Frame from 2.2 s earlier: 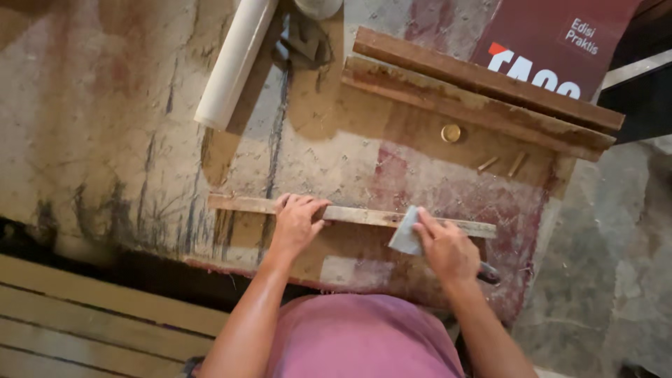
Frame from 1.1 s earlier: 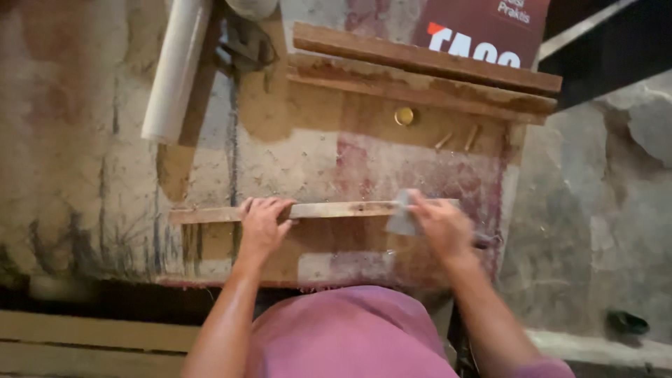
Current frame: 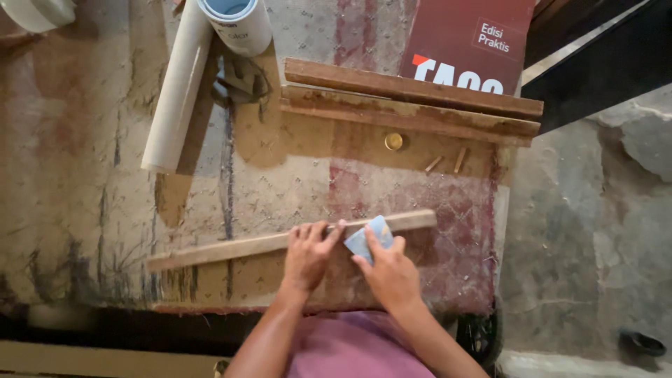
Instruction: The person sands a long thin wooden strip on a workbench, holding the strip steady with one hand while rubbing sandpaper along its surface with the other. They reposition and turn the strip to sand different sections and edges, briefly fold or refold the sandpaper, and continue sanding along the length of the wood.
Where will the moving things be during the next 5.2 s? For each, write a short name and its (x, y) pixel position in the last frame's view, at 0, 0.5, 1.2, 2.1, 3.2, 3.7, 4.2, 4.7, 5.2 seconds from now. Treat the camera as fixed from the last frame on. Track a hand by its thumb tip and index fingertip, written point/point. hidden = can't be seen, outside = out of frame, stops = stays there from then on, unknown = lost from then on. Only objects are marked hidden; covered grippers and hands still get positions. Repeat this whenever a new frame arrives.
long thin wooden strip: (292, 239) (275, 242) (309, 226) (260, 195) (336, 225) stops
putty knife with red and grey handle: (375, 246) (371, 231) (353, 252) (363, 255) (380, 238) (376, 251) stops
left hand: (328, 238)/(342, 219) (301, 238)/(306, 200) (283, 250)/(267, 236) (326, 230)/(308, 221) (316, 236)/(306, 218) (299, 243)/(285, 222) stops
right hand: (358, 261)/(369, 229) (354, 240)/(371, 211) (338, 232)/(355, 218) (360, 272)/(341, 208) (371, 237)/(368, 207) (365, 248)/(366, 231) (357, 248)/(361, 233) (362, 248)/(366, 232) (358, 240)/(363, 225)

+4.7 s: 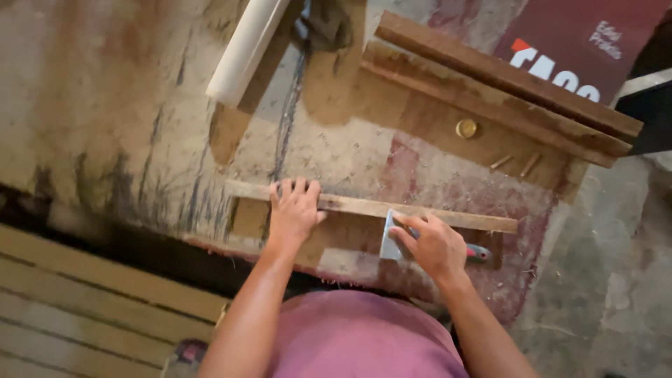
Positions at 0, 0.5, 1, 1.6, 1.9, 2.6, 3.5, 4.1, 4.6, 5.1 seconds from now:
putty knife with red and grey handle: (404, 237) (405, 234) (385, 218) (399, 207) (361, 198) (384, 202) (404, 212) (391, 212) (394, 207) (392, 207)
left hand: (323, 214)/(316, 190) (322, 213)/(313, 187) (326, 214)/(320, 189) (332, 209)/(324, 185) (329, 209)/(323, 185) (329, 210)/(322, 185) (329, 211)/(324, 187) (328, 210)/(323, 184) (330, 204)/(326, 179) (332, 200)/(325, 177)
right hand: (390, 232)/(396, 217) (389, 223)/(396, 209) (363, 240)/(369, 200) (382, 230)/(385, 198) (349, 217)/(350, 186) (365, 221)/(368, 191) (383, 232)/(388, 201) (362, 218)/(367, 194) (365, 214)/(374, 191) (363, 212)/(373, 189)

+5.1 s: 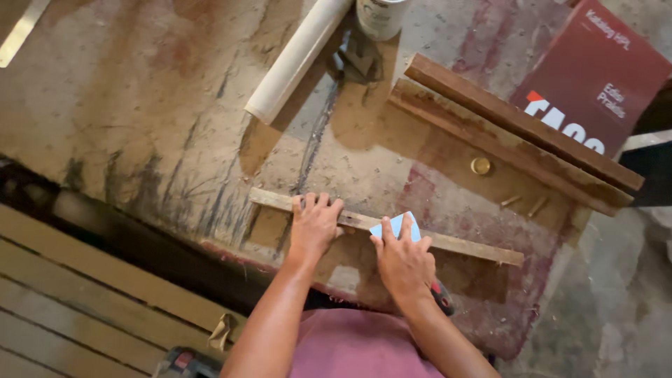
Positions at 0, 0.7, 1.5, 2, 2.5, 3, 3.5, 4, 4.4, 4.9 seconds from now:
long thin wooden strip: (380, 227) (382, 225) (386, 228) (388, 229) (391, 234) (389, 224) (387, 220) (389, 228) stops
putty knife with red and grey handle: (402, 238) (417, 213) (370, 221) (376, 213) (359, 214) (372, 246) (374, 231) (362, 238) (354, 238) (365, 241)
left hand: (345, 226)/(341, 204) (343, 224)/(342, 197) (299, 221)/(290, 192) (304, 221)/(292, 189) (319, 231)/(311, 201) (333, 217)/(324, 197) (332, 216)/(321, 198) (330, 223)/(321, 204) (326, 223)/(321, 205) (323, 222)/(319, 208)
right hand: (374, 240)/(385, 219) (391, 203)/(407, 189) (349, 214)/(373, 203) (356, 195)/(385, 202) (354, 196)/(361, 185) (357, 234)/(354, 219) (358, 228)/(354, 212) (352, 230)/(348, 215) (347, 227)/(343, 214) (350, 230)/(344, 220)

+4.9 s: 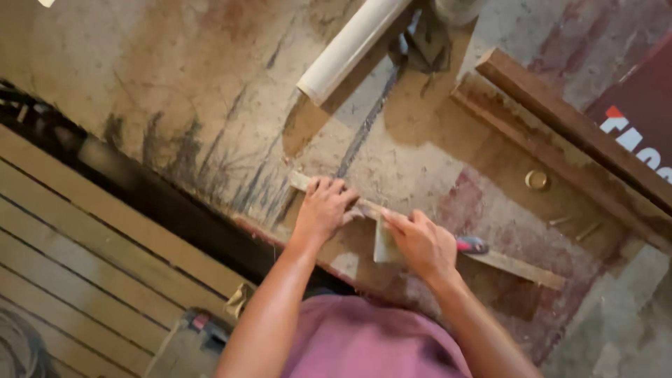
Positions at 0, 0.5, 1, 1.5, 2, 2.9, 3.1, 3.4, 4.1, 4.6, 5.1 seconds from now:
long thin wooden strip: (422, 229) (422, 227) (424, 229) (422, 228) (421, 226) (421, 232) (416, 227) (409, 224) (396, 230) stops
putty knife with red and grey handle: (399, 239) (391, 234) (398, 236) (389, 236) (401, 239) (384, 237) (472, 263) (516, 276) (443, 244) (455, 253) (468, 255)
left hand: (357, 212)/(355, 197) (359, 213)/(356, 195) (356, 214)/(356, 196) (356, 214)/(355, 196) (357, 214)/(354, 198) (351, 212)/(354, 196) (350, 213)/(357, 186) (441, 314)/(458, 305) (386, 241)/(383, 213) (383, 239)/(386, 214) (381, 237)/(384, 213)
right hand: (385, 226)/(380, 214) (383, 220)/(380, 209) (381, 221)/(378, 210) (378, 219)/(377, 209) (387, 225)/(389, 215) (375, 222)/(373, 214) (471, 241)/(476, 228) (520, 268)/(538, 255) (419, 251)/(422, 227) (439, 262)/(436, 238) (442, 260)/(440, 240)

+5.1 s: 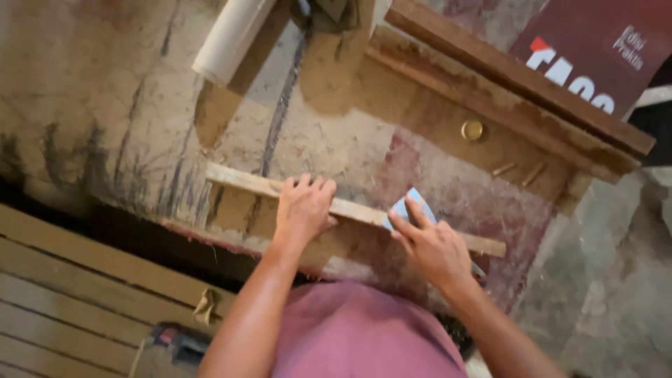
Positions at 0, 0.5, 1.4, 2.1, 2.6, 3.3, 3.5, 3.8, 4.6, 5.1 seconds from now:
putty knife with red and grey handle: (418, 222) (387, 210) (384, 220) (383, 224) (380, 225) (382, 213) (387, 225) (386, 230) (381, 229) (379, 218)
left hand: (332, 219)/(329, 194) (335, 220)/(331, 194) (336, 218)/(334, 196) (342, 216)/(338, 199) (341, 211)/(339, 196) (337, 207)/(337, 194) (340, 200)/(339, 191) (344, 214)/(341, 198) stops
right hand: (393, 232)/(388, 211) (368, 220)/(368, 201) (360, 226)/(360, 205) (361, 233)/(365, 209) (358, 228)/(362, 204) (361, 213)/(366, 191) (366, 229)/(369, 206) (362, 236)/(369, 212) (356, 231)/(360, 208) (354, 215)/(360, 192)

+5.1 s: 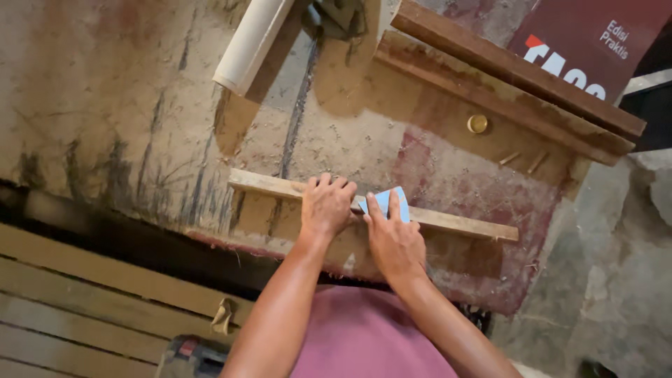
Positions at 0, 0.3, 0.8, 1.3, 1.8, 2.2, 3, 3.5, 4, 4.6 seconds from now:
long thin wooden strip: (370, 206) (370, 205) (371, 208) (372, 213) (399, 171) (350, 143) (324, 172) (353, 178) (388, 182) (393, 182)
putty knife with red and grey handle: (390, 215) (393, 223) (383, 216) (444, 213) (465, 219) (409, 227) (403, 211) (438, 196) (469, 189) (417, 196)
left hand: (357, 212)/(352, 196) (351, 203)/(349, 194) (351, 209)/(349, 197) (351, 221)/(344, 199) (367, 214)/(334, 211) (357, 173)/(342, 159) (330, 204)/(315, 179) (323, 174)/(326, 166) (330, 200)/(326, 172) (340, 202)/(336, 175)
right hand: (366, 214)/(369, 192) (369, 228)/(371, 203) (363, 220)/(366, 196) (437, 199)/(435, 191) (451, 220)/(449, 207) (394, 228)/(390, 198) (403, 231)/(384, 192) (417, 199)/(423, 160) (433, 184)/(464, 190) (385, 178)/(420, 194)

